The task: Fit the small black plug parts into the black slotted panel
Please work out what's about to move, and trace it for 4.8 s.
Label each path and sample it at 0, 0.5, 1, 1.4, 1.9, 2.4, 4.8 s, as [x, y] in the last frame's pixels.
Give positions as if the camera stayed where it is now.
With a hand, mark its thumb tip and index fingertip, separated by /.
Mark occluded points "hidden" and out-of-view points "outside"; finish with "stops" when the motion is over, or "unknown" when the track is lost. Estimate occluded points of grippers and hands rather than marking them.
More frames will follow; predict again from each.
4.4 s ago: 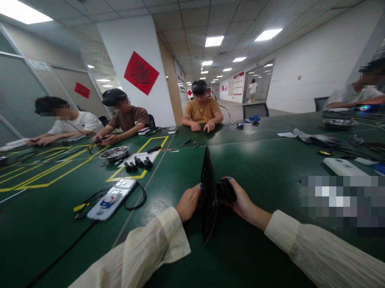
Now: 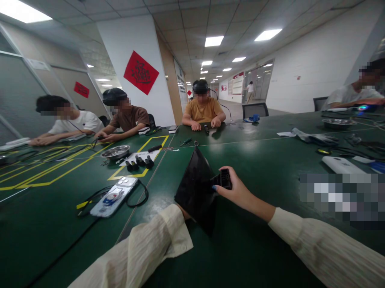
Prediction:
black slotted panel: [197, 189] [195, 190] [199, 189] [197, 194] [201, 192] [203, 188] [283, 156]
small black plug part: [222, 180] [219, 177] [215, 172] [204, 171] [199, 173] [199, 173] [292, 141]
right hand: [216, 187]/[219, 172] [212, 186]/[216, 171] [207, 181]/[215, 168] [198, 184]/[206, 167] [198, 181]/[205, 156] [182, 215]/[176, 200] [284, 142]/[294, 136]

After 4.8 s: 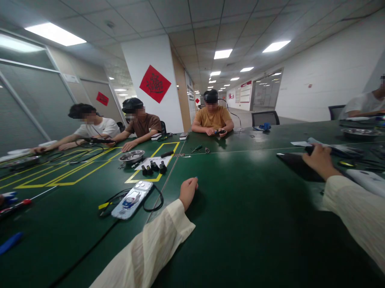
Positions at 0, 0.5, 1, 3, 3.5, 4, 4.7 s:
black slotted panel: [303, 166] [300, 166] [300, 166] hidden hidden hidden [239, 183]
small black plug part: [311, 150] [305, 146] [299, 142] [216, 210] stops

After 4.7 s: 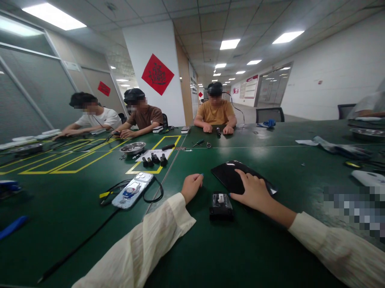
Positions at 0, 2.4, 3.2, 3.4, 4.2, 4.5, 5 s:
black slotted panel: [241, 179] [242, 192] stops
small black plug part: [221, 206] [221, 206] [221, 206] [215, 207] [221, 199] [237, 173] [244, 164]
left hand: [202, 175]/[200, 186] [203, 176]/[200, 187] [203, 176]/[201, 187] [204, 175]/[201, 187] [208, 182]/[202, 192] [217, 195]/[208, 200] [216, 194]/[209, 200]
right hand: [231, 193]/[236, 170] [270, 164]/[262, 159] [229, 268]/[206, 252] [226, 235]/[208, 215] [217, 206]/[210, 196] [238, 169]/[235, 161] [243, 164]/[242, 157]

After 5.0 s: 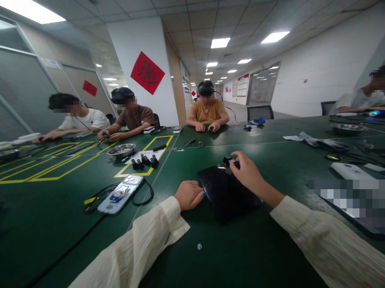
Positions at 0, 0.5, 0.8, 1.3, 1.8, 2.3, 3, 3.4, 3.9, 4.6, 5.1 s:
black slotted panel: [228, 193] [228, 193] [227, 191] [236, 178] [236, 174] [235, 182] [228, 186] [226, 187] [226, 188] [224, 189] [223, 189]
small black plug part: [232, 162] [228, 168] [230, 167] [244, 168] [248, 167] [248, 178] hidden hidden [240, 188] [237, 188] [235, 187]
left hand: [205, 193]/[199, 200] [206, 192]/[197, 201] [205, 192]/[197, 201] [214, 226]/[197, 228] [207, 247]/[194, 249] [214, 186]/[213, 196] [211, 182]/[213, 189] [213, 182]/[215, 190] [214, 183]/[214, 191] [215, 185]/[215, 195] [214, 184]/[215, 197]
right hand: [231, 162]/[230, 155] [227, 169]/[225, 162] [229, 166]/[225, 161] [248, 159]/[242, 157] [251, 163]/[245, 161] [246, 175]/[241, 173] [239, 182]/[234, 180] stops

